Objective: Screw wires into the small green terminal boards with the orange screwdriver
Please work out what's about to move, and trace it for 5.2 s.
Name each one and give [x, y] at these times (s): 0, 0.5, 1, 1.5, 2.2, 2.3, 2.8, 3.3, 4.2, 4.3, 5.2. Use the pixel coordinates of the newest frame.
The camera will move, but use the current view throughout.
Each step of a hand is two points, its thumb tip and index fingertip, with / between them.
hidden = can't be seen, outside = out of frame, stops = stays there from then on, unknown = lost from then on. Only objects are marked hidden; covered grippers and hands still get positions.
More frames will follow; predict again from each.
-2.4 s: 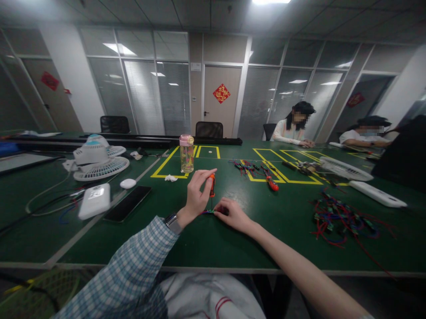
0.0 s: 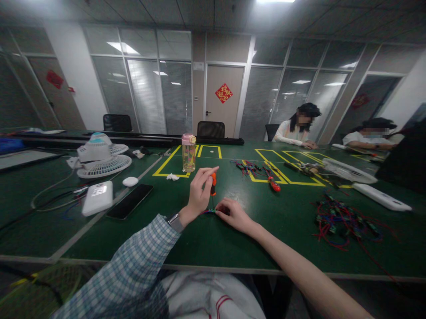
left hand: [211, 177]/[219, 169] [212, 178]/[219, 170] [212, 177]/[218, 169] [210, 177]/[218, 168] [215, 178]/[219, 171] [215, 178]/[219, 171] [210, 176]/[218, 170] [214, 178]/[219, 172] [216, 178]/[219, 171] [218, 179]/[219, 172] [219, 180]/[217, 174]

